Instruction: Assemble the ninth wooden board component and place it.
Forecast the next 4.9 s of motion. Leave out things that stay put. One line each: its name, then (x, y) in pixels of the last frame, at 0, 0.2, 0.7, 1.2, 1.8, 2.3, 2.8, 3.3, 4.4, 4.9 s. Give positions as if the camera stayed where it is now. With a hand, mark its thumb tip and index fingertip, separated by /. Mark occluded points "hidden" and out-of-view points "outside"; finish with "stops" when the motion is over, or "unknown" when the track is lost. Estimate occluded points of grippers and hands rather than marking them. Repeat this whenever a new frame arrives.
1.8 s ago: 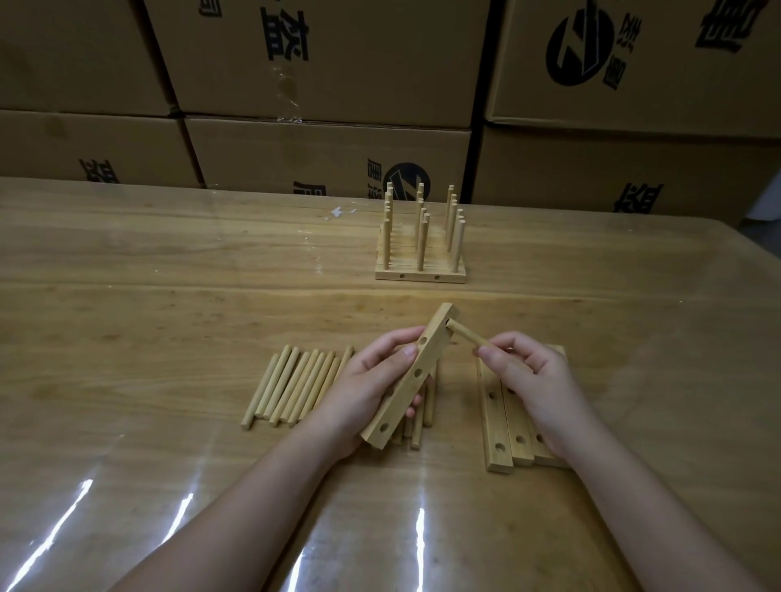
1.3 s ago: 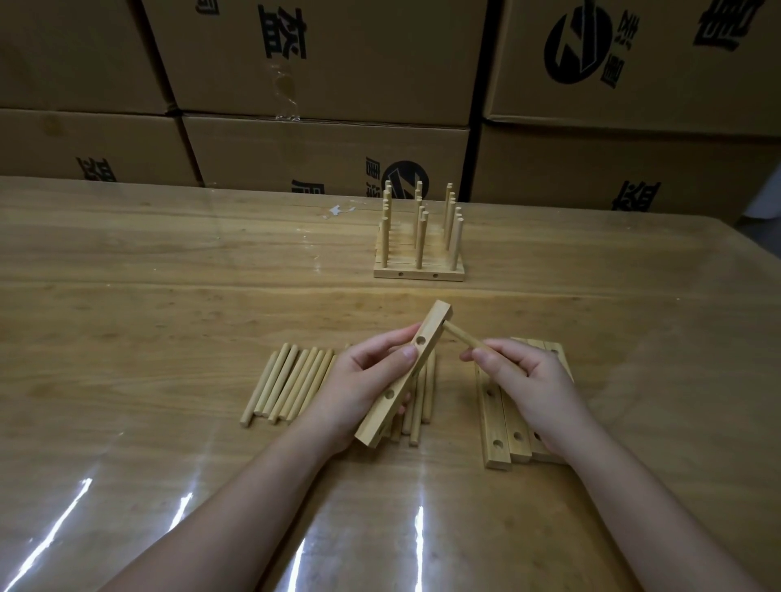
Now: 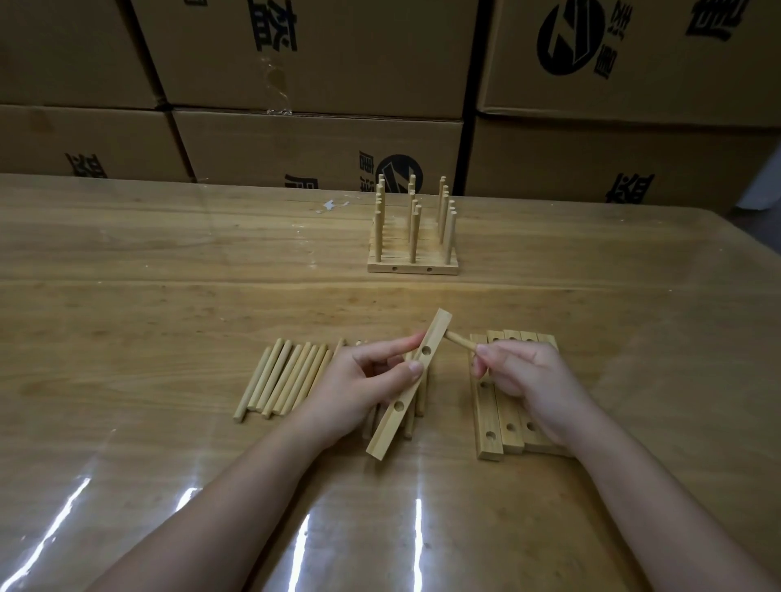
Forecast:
wooden bar with holes: (409, 383) (404, 376) (381, 354) (383, 354) (382, 353) (381, 352) (380, 353) (407, 344) (409, 352) (410, 354)
wooden dowel: (469, 344) (465, 341) (434, 274) (437, 275) (442, 279) (441, 279) (441, 280) (440, 268) (467, 293) (469, 299)
wooden dowel: (422, 391) (422, 391) (422, 391) (421, 385) (425, 378) (465, 346) (454, 339) (446, 343) (461, 354) (463, 355)
left hand: (420, 367)/(436, 331) (417, 357)/(432, 323) (387, 320)/(407, 315) (389, 323)/(408, 323) (388, 322)/(407, 323) (385, 322)/(406, 323) (387, 322)/(406, 323) (409, 346)/(415, 322) (407, 360)/(409, 333) (409, 363)/(413, 335)
right hand: (478, 344)/(473, 376) (472, 338)/(461, 369) (450, 361)/(442, 349) (419, 415)/(409, 371) (428, 395)/(429, 386) (477, 346)/(449, 339) (458, 348)/(436, 345) (462, 348)/(440, 338) (455, 359)/(450, 353) (456, 360)/(450, 355)

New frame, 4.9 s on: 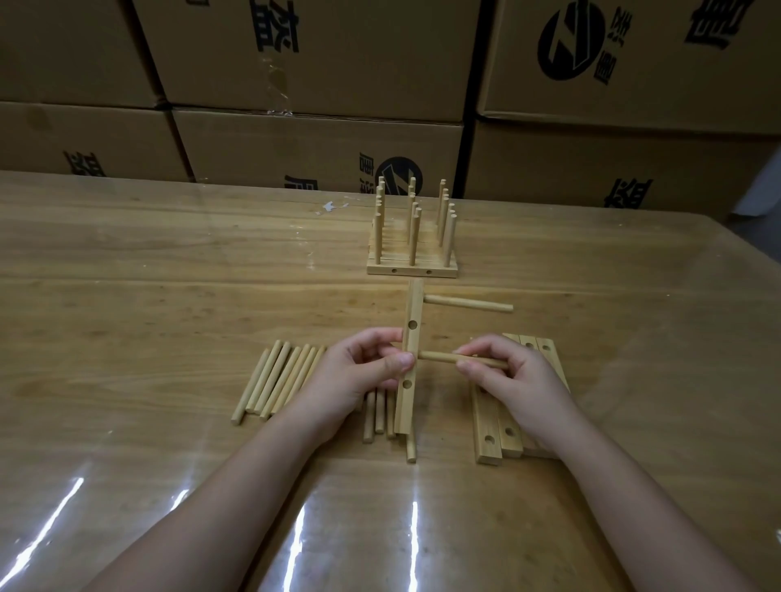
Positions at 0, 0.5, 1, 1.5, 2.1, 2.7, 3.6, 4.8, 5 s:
wooden bar with holes: (409, 356) (410, 359) (410, 362) (412, 362) (397, 356) (412, 362) (386, 328) stops
wooden dowel: (469, 303) (468, 305) (468, 310) (471, 309) (458, 319) (476, 321) (404, 251) (413, 256) (411, 256)
wooden dowel: (463, 359) (463, 360) (463, 362) (463, 364) (439, 359) (445, 366) (421, 290) stops
wooden dowel: (410, 444) (410, 444) (410, 444) (410, 444) (410, 444) (410, 444) (410, 444) (455, 422) (448, 414)
left hand: (408, 366)/(412, 338) (411, 364)/(412, 338) (411, 366)/(410, 337) (409, 367)/(411, 335) (405, 344)/(411, 345) (411, 358)/(412, 333) (381, 324)/(401, 327) stops
right hand: (455, 364)/(450, 358) (457, 363)/(450, 357) (459, 363)/(450, 364) (460, 361)/(452, 367) (446, 362)/(438, 370) (448, 368)/(450, 377) (471, 342)/(467, 344) (436, 390)/(415, 383) (424, 413)/(429, 407)

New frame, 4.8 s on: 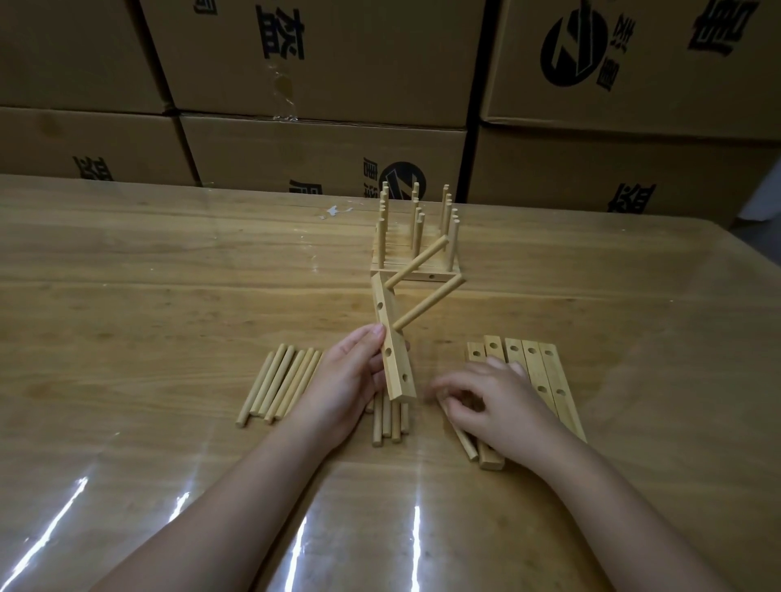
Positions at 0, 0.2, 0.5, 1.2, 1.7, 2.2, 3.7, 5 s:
wooden bar with holes: (393, 337) (392, 337) (392, 337) (399, 337) (392, 329) (391, 331) (399, 335) (449, 333)
wooden dowel: (416, 261) (414, 261) (413, 260) (391, 252) (406, 249) (415, 250) (424, 260) (395, 284)
wooden dowel: (430, 302) (426, 300) (426, 300) (425, 294) (436, 298) (440, 302) (448, 311) (448, 280)
wooden dowel: (458, 427) (451, 419) (456, 408) (475, 347) (450, 357) (442, 379) (468, 364) (504, 279)
left hand: (387, 331)/(408, 337) (384, 330)/(404, 336) (384, 330)/(405, 336) (402, 350)/(406, 322) (400, 346)/(401, 316) (400, 345)/(403, 311) (405, 352)/(411, 336) (384, 337)/(387, 316)
right hand: (438, 394)/(418, 388) (427, 417)/(431, 412) (434, 393)/(432, 353) (492, 348)/(479, 338) (467, 360)/(440, 362) (443, 386)/(440, 380) (455, 356)/(473, 309) (507, 331)/(507, 310)

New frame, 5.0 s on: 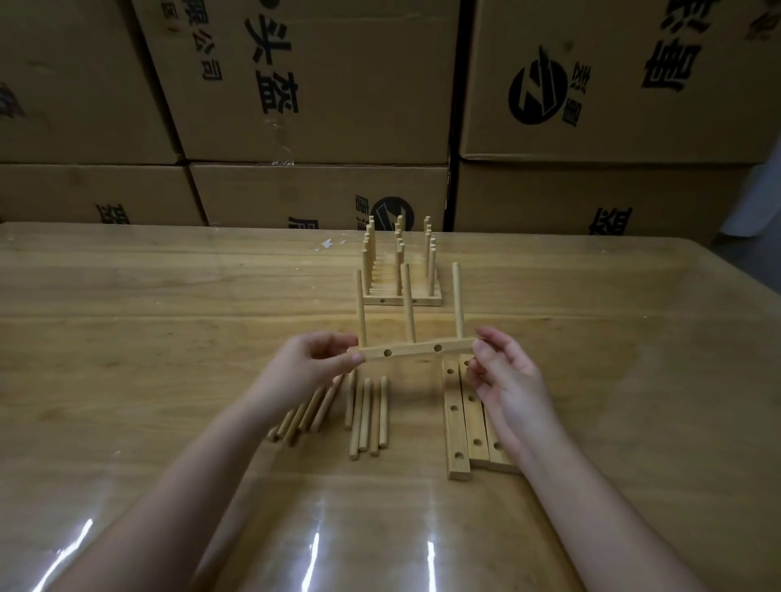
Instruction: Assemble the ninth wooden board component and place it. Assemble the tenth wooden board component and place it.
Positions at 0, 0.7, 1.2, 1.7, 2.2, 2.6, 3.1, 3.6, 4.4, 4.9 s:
wooden bar with holes: (412, 350) (398, 313) (400, 308) (400, 307) stops
wooden dowel: (361, 308) (362, 284) (365, 279) stops
wooden dowel: (408, 303) (397, 283) (400, 280) stops
wooden dowel: (458, 300) (432, 281) (435, 280) (434, 279) stops
wooden bar with holes: (515, 401) (515, 401) (515, 401) (515, 401) (515, 401) (515, 401) (515, 401) (525, 417) (556, 415) (353, 340)
left hand: (360, 357)/(362, 337) (362, 314)/(357, 302) (383, 306)/(355, 299) (381, 303)/(353, 295) (383, 299)/(354, 294) (374, 304)/(354, 292) (419, 372)/(429, 364) (375, 379)/(388, 373) (380, 379)/(393, 373) (348, 353)/(369, 358)
right hand: (471, 348)/(472, 329) (482, 340)/(469, 332) (480, 342)/(465, 335) (479, 342)/(463, 337) (480, 343)/(461, 339) (504, 336)/(485, 328) (505, 380)/(508, 343) (511, 390)/(513, 360) (530, 386)/(532, 350) (413, 352)/(408, 326)

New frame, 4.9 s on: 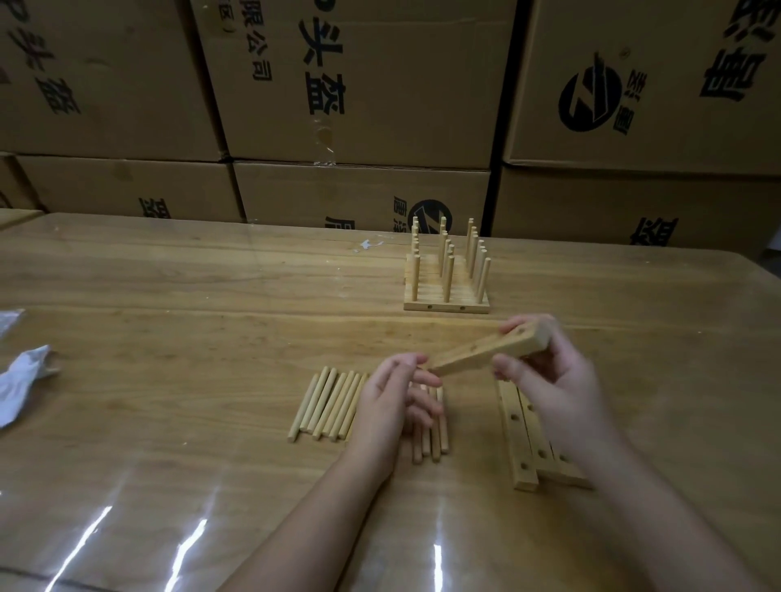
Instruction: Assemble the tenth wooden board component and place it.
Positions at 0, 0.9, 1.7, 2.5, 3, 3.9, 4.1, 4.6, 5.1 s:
wooden bar with holes: (483, 352) (379, 376) (430, 367) (433, 360) (444, 367) (445, 372) (446, 373) (449, 372) (403, 344)
wooden dowel: (443, 421) (443, 421) (456, 418) (504, 359) (505, 360) (509, 368) (509, 369) (511, 368) (447, 292)
left hand: (414, 358)/(431, 363) (378, 336)/(391, 359) (409, 356)/(426, 349) (432, 382)/(444, 339) (436, 374)/(456, 347) (437, 374)/(459, 349) (439, 374)/(464, 349) (442, 375)/(461, 350) (391, 342)/(412, 324)
right hand: (491, 361)/(491, 335) (421, 436)/(433, 420) (452, 427)/(446, 398) (522, 369)/(506, 369) (518, 367)/(505, 362) (521, 375)/(502, 379) (525, 374)/(505, 388) (524, 366)/(499, 383) (452, 431)/(440, 409)

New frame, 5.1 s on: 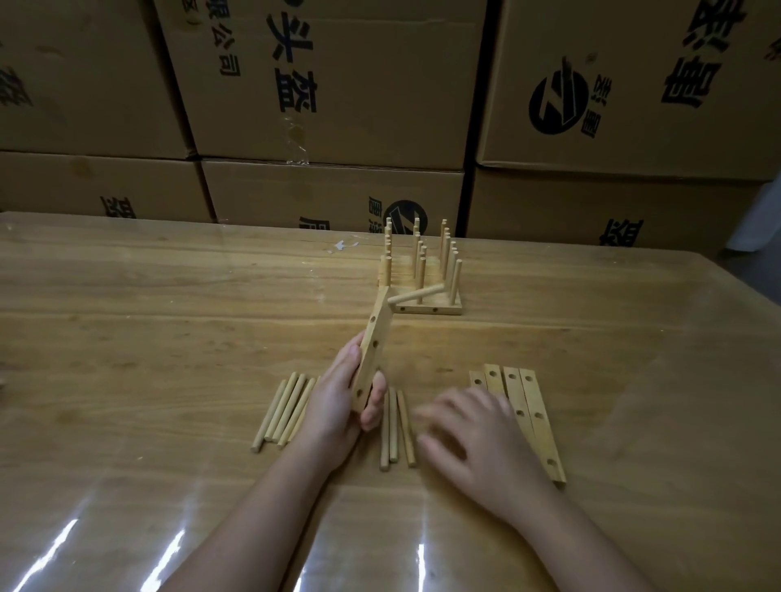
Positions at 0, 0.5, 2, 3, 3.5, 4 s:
wooden bar with holes: (371, 348) (358, 344) (409, 366) (406, 378) (410, 385) (415, 385)
wooden dowel: (416, 294) (367, 272) (452, 301) (468, 337) (472, 348) (477, 342)
wooden dowel: (405, 428) (416, 428) (446, 375) (448, 385) (453, 392) (460, 393)
left hand: (359, 346)/(381, 328) (350, 343)/(382, 360) (407, 362)/(430, 347) (413, 385)/(424, 388) (420, 390)/(433, 390) (427, 392)/(437, 395)
right hand: (419, 436)/(408, 414) (406, 459)/(417, 447) (460, 380)/(447, 371) (461, 391)/(445, 378) (464, 396)/(449, 386) (469, 388)/(454, 394)

